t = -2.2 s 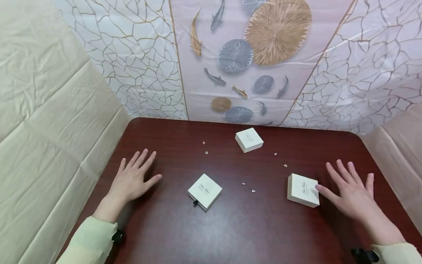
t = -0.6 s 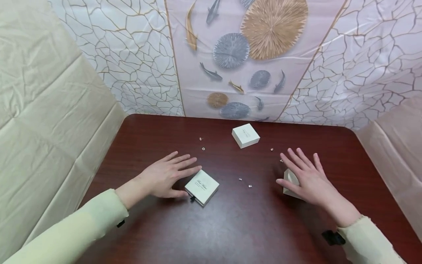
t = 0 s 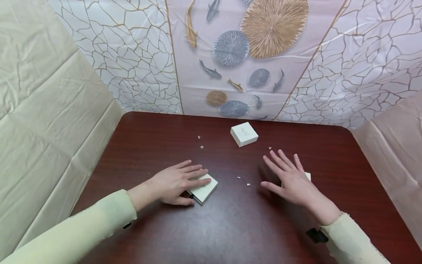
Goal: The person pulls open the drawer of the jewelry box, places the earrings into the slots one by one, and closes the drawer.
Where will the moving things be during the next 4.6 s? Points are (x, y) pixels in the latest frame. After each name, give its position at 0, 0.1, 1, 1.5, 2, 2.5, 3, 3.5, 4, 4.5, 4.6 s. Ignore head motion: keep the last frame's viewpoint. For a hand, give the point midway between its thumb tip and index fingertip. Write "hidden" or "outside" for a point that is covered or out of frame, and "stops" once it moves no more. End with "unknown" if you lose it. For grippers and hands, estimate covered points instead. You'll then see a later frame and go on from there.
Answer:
white jewelry box with drawer: (203, 188) (203, 188) (201, 184) (189, 176) (182, 169) (178, 164) (177, 161) (179, 163) stops
left hand: (206, 190) (207, 191) (211, 191) (201, 181) (195, 171) (192, 164) (192, 158) (189, 161) (184, 166) stops
right hand: (266, 170) (264, 171) (249, 178) (239, 181) (232, 180) (224, 182) (214, 183) (205, 182) unknown

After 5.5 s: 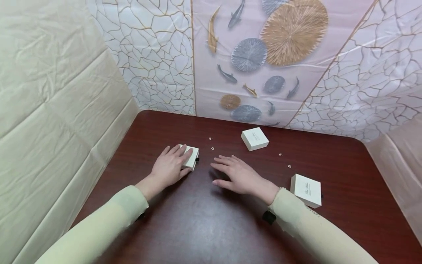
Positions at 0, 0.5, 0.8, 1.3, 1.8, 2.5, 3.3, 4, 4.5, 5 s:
right hand: (217, 173) (213, 165) (213, 162) (211, 159) (206, 155) (202, 156) (203, 157) (209, 159) (215, 160) (215, 161)

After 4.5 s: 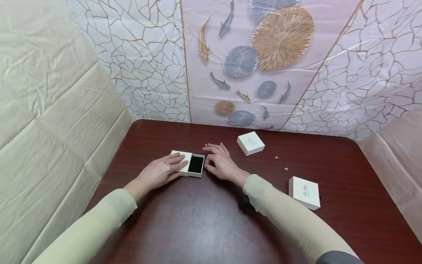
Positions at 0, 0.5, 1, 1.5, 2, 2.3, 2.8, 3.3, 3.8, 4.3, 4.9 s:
small stud earring: (206, 145) (206, 145) (206, 145) (206, 145) (205, 145) (204, 145) (204, 144) (203, 144) (204, 143) (200, 149) (200, 159)
right hand: (211, 166) (212, 167) (218, 150) (214, 145) (212, 146) (211, 146) (211, 145) (211, 146) (210, 143) (205, 148) (206, 158)

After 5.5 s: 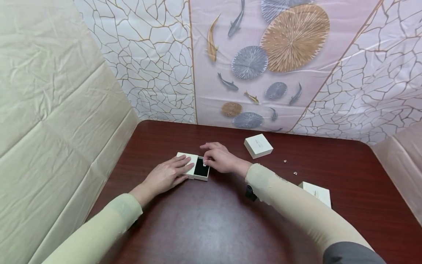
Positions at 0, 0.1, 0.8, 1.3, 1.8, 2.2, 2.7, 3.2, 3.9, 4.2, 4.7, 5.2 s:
right hand: (210, 163) (210, 163) (208, 165) (208, 164) (208, 164) (208, 163) (208, 162) (215, 152) (221, 156) stops

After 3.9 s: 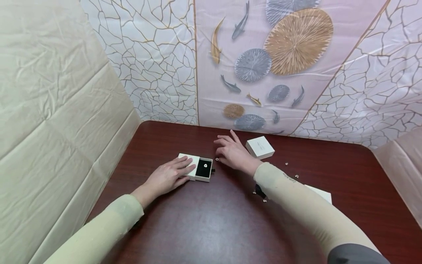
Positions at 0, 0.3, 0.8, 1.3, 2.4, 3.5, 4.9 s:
small stud earring: (217, 159) (216, 159) (216, 159) (218, 158) (208, 169) (204, 173) (203, 173)
right hand: (222, 157) (221, 159) (221, 159) (223, 158) (214, 168) (209, 172) (209, 170)

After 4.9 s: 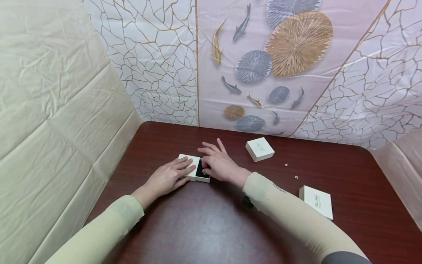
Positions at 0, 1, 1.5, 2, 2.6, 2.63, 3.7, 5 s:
right hand: (209, 171) (220, 170) (218, 172) (216, 173) (213, 172) (213, 172) (207, 171) (219, 169)

